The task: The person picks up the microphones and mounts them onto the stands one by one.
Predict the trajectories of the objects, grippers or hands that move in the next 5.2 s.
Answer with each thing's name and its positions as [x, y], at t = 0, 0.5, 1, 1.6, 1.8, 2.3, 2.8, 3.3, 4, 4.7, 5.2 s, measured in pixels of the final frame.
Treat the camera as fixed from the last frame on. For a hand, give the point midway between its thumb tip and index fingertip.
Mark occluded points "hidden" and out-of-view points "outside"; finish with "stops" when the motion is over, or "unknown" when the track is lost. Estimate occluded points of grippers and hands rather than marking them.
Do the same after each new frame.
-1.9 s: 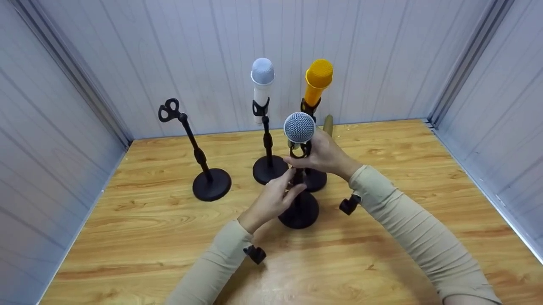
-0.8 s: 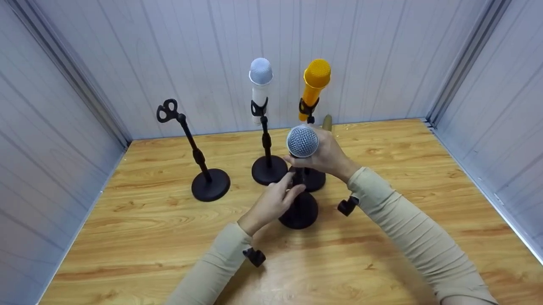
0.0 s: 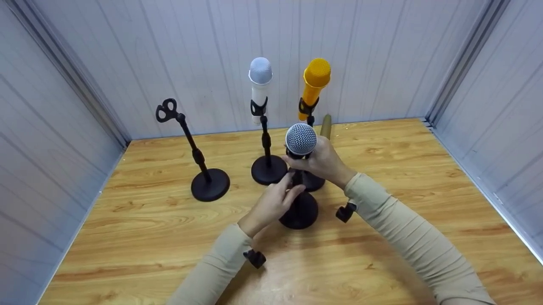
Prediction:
right hand: [284, 149] [284, 153] [288, 152] [314, 156] [313, 172] [303, 201] [301, 205] stops

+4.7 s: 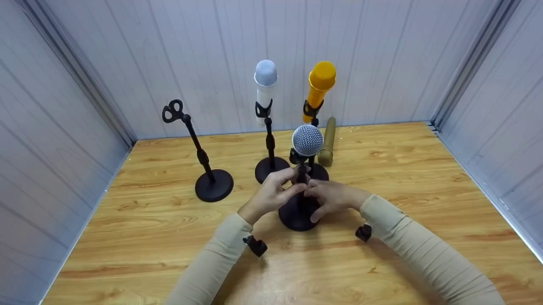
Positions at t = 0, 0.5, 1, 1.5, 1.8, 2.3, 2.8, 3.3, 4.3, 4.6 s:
black microphone with silver mesh head: [305, 144] [305, 144] [305, 144] [305, 144] [305, 144] [304, 135] [304, 126] [305, 126] [307, 122] [307, 121]
left hand: [303, 183] [304, 179] [305, 179] [307, 176] [305, 174] [304, 165] [304, 156] [308, 164] [307, 157] [307, 155]

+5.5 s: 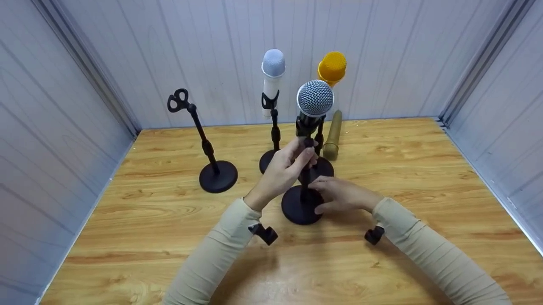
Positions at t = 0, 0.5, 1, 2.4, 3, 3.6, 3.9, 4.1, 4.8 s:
right hand: [306, 196] [303, 177] [300, 177] stops

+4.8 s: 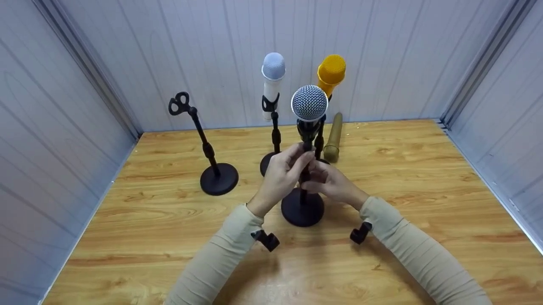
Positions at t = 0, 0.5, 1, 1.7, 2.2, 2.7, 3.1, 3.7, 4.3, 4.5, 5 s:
black microphone with silver mesh head: [309, 112] [309, 111] [309, 110] [309, 110] [309, 109] [309, 109] [324, 113] [362, 110] [396, 93] [400, 87] [400, 79]
black microphone stand with round base: [305, 176] [306, 175] [306, 175] [305, 175] [305, 174] [306, 174] [316, 178] [343, 175] [369, 160] [373, 154] [374, 145]
left hand: [310, 154] [312, 155] [300, 172] [295, 202] [295, 204] [295, 203] [304, 205] [328, 203] [350, 190] [353, 185] [355, 174]
right hand: [299, 177] [298, 177] [305, 189] [307, 203] [306, 204] [307, 204] [315, 208] [337, 206] [363, 189] [366, 183] [367, 174]

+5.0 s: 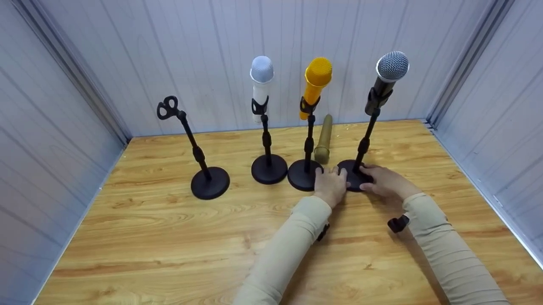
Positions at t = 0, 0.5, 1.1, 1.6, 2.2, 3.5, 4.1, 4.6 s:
gold microphone: [324, 139] [324, 139] [324, 139] [324, 139] [324, 139] [324, 138] [323, 142] [324, 152]
left hand: [345, 174] [344, 174] [332, 181] [311, 177] [271, 177] [217, 183] stops
right hand: [357, 174] [358, 174] [351, 171] [336, 155] [324, 150] [322, 151] stops

